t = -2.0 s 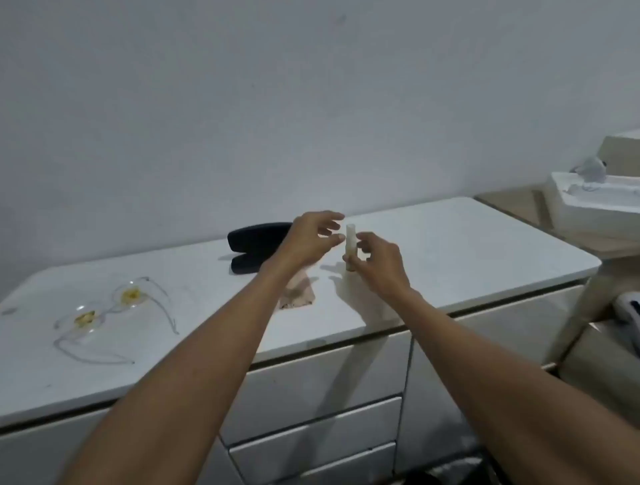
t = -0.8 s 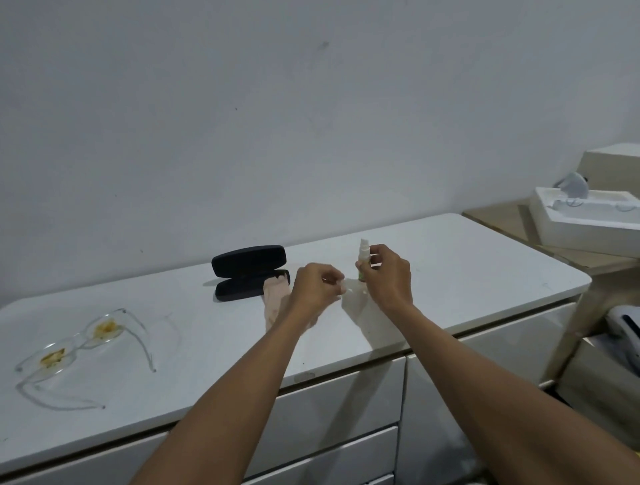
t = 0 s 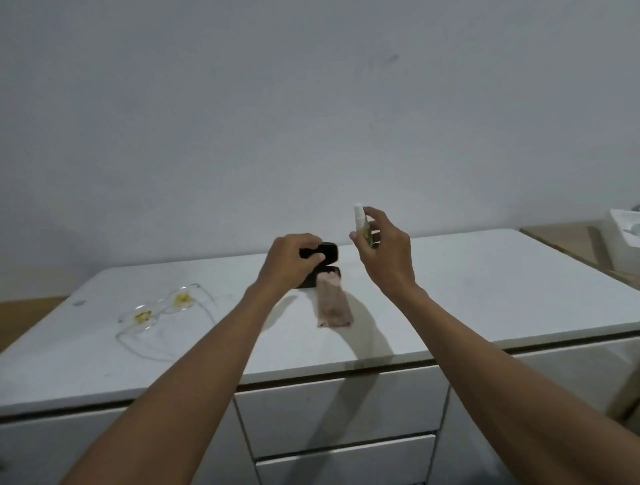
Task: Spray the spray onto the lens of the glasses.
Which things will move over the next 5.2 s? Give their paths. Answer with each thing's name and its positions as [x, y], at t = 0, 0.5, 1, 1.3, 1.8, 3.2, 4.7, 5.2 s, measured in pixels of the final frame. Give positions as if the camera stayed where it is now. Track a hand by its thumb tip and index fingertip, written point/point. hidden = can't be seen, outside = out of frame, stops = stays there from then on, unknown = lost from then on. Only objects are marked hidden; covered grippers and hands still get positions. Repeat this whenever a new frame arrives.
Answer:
small spray bottle with green label: [363, 227] [226, 251] [214, 267] [225, 269] [256, 278] hidden hidden [173, 284]
clear-framed glasses: [163, 309] [163, 309] [163, 309] [164, 305] [170, 295] [167, 272] stops
left hand: [319, 258]/[319, 245] [120, 302]/[135, 285] [124, 338]/[128, 317] [124, 326]/[131, 313] [129, 300]/[125, 294] [121, 283]/[116, 277] stops
right hand: [354, 233]/[362, 211] [216, 253]/[215, 220] [210, 269]/[198, 244] [223, 271]/[211, 244] [253, 279]/[245, 254] [194, 273]/[183, 244] [155, 287]/[141, 258] [169, 280]/[164, 256]

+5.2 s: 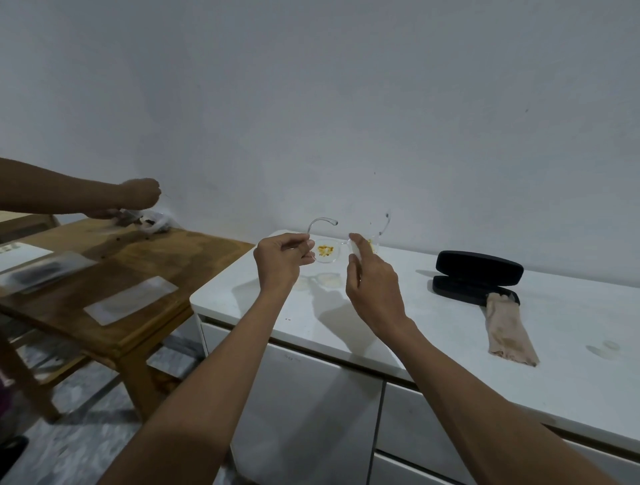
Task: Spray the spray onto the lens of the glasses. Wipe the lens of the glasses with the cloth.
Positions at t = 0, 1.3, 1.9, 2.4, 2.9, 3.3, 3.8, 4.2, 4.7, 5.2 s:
small spray bottle with green label: [356, 260] [390, 255] [376, 258] [366, 261] [362, 259] [357, 257] [360, 255] [466, 245] outside outside
clear-framed glasses: [345, 245] [352, 234] [352, 233] [352, 233] [354, 233] [355, 232] [356, 230] [380, 229] [471, 249] [495, 261]
left hand: [312, 244]/[308, 238] [316, 231]/[313, 226] [317, 230]/[312, 225] [316, 232]/[312, 226] [317, 230]/[313, 226] [320, 230]/[315, 225] [321, 230]/[316, 224] [343, 229]/[338, 224] [432, 243]/[428, 238] [454, 255]/[450, 250]
right hand: [355, 256]/[354, 233] [382, 257]/[384, 232] [372, 260]/[370, 235] [358, 263]/[362, 241] [352, 257]/[357, 234] [348, 255]/[352, 230] [349, 257]/[354, 231] [452, 243]/[471, 222] outside outside

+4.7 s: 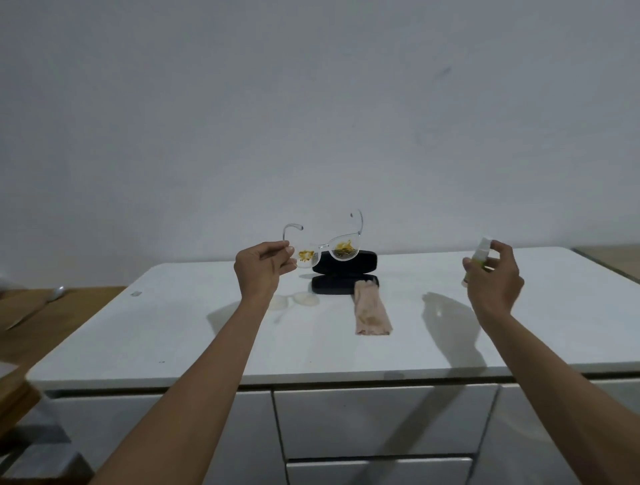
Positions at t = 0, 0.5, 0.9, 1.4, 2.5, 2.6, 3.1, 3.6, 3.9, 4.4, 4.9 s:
small spray bottle with green label: [477, 261] [487, 286] [483, 288] [478, 290] stops
clear-framed glasses: [324, 249] [345, 255] [338, 255] [314, 260] [290, 260] [285, 259] [279, 254] [273, 252] [264, 265] [278, 254] [273, 245]
beige cleaning cloth: [371, 309] [371, 309] [371, 309] [369, 310] [326, 268] [314, 266] [291, 263] [284, 263] [283, 285] [294, 256] [288, 255]
left hand: [291, 251]/[288, 247] [313, 257]/[309, 253] [305, 258]/[303, 254] [281, 264]/[278, 260] [254, 267]/[252, 263] [249, 265]/[247, 260] [244, 258]/[242, 253] [239, 257]/[235, 252] [226, 267]/[223, 263] [241, 261]/[240, 258] [238, 248]/[236, 245]
right hand: [466, 260]/[484, 245] [478, 287]/[491, 273] [444, 250]/[459, 226] [368, 299]/[358, 298] [324, 257]/[319, 260] [313, 253]/[310, 254] [299, 244]/[301, 242] [290, 249]/[290, 245] [286, 273]/[279, 278] [302, 241]/[301, 241] [284, 242]/[286, 241]

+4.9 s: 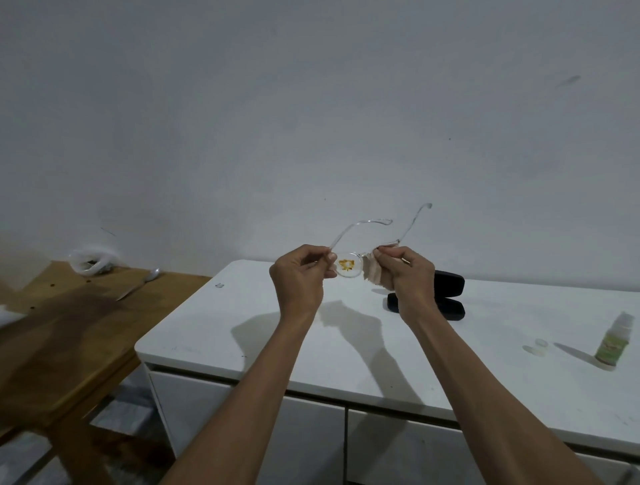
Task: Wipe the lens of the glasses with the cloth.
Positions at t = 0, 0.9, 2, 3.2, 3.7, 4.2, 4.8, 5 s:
clear-framed glasses: [365, 258] [369, 254] [345, 267] [332, 266] [327, 265] [335, 256] [335, 248] [331, 252]
beige cleaning cloth: [377, 269] [381, 253] [374, 283] [365, 286] [364, 288] [325, 286] [312, 268] [311, 283]
left hand: [330, 257]/[328, 253] [332, 255]/[331, 254] [307, 265]/[306, 263] [294, 264]/[295, 262] [289, 264]/[289, 263] [300, 264]/[300, 263] [299, 257]/[299, 255] [295, 262]/[294, 260]
right hand: [374, 255]/[376, 255] [386, 240]/[389, 240] [375, 266]/[373, 274] [359, 269]/[358, 275] [359, 275]/[357, 269] [331, 268]/[331, 264] [308, 258]/[310, 251] [307, 269]/[302, 268]

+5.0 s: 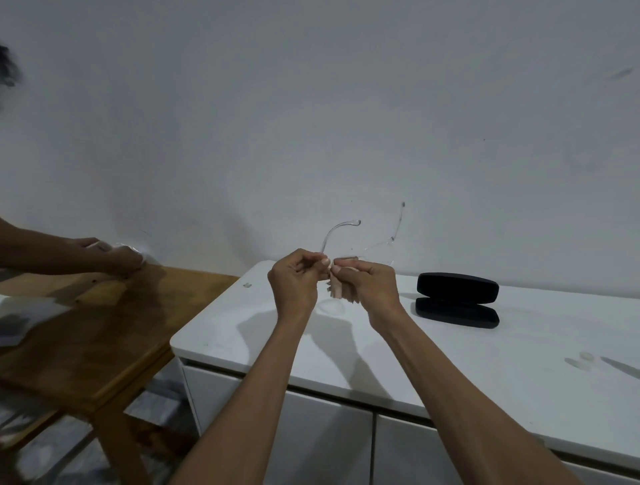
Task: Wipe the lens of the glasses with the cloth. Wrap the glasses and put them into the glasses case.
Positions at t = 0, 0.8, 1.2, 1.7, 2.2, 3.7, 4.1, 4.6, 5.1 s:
clear-framed glasses: [361, 255] [375, 240] [366, 258] [375, 249] [376, 248] [310, 290] [317, 306] stops
beige cleaning cloth: [342, 285] [351, 260] [353, 285] [359, 273] [356, 272] [414, 301] [409, 297] [417, 286] [469, 280]
left hand: [325, 264]/[324, 262] [340, 255]/[339, 257] [332, 263]/[330, 264] [343, 267]/[343, 265] [342, 261]/[341, 261] [287, 306]/[289, 299] [282, 314]/[289, 306] [306, 291]/[309, 271] [459, 270]/[458, 273]
right hand: [336, 271]/[332, 271] [349, 252]/[350, 245] [346, 271]/[343, 276] [365, 264]/[362, 258] [354, 265]/[351, 264] [410, 289]/[412, 280] [407, 288]/[405, 286] [413, 268]/[410, 276] [475, 255]/[467, 255]

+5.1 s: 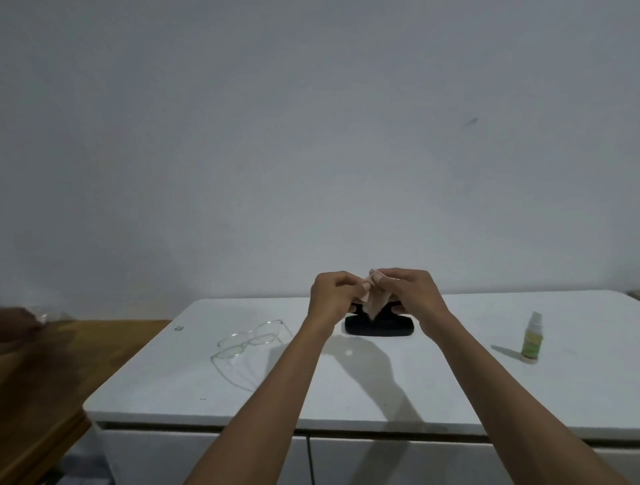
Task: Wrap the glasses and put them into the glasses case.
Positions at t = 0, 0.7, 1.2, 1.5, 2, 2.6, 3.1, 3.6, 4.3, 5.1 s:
beige cleaning cloth: [374, 296] [380, 303] [377, 315] [381, 310] [365, 325] [365, 310] [366, 305] [373, 349] [372, 375] [370, 379]
left hand: [366, 288]/[365, 291] [374, 293]/[370, 284] [370, 285]/[373, 283] [358, 292]/[363, 286] [347, 284]/[347, 290] [341, 287]/[340, 286] [341, 277]/[339, 278] [346, 339]/[347, 337] [356, 397]/[347, 399] [342, 339]/[352, 344]
right hand: [375, 274]/[370, 274] [376, 290]/[377, 295] [393, 288]/[389, 292] [400, 282]/[397, 286] [376, 299]/[381, 307] [389, 283]/[392, 285] [389, 277]/[395, 278] [408, 339]/[403, 340] [415, 392]/[418, 399] [392, 344]/[394, 340]

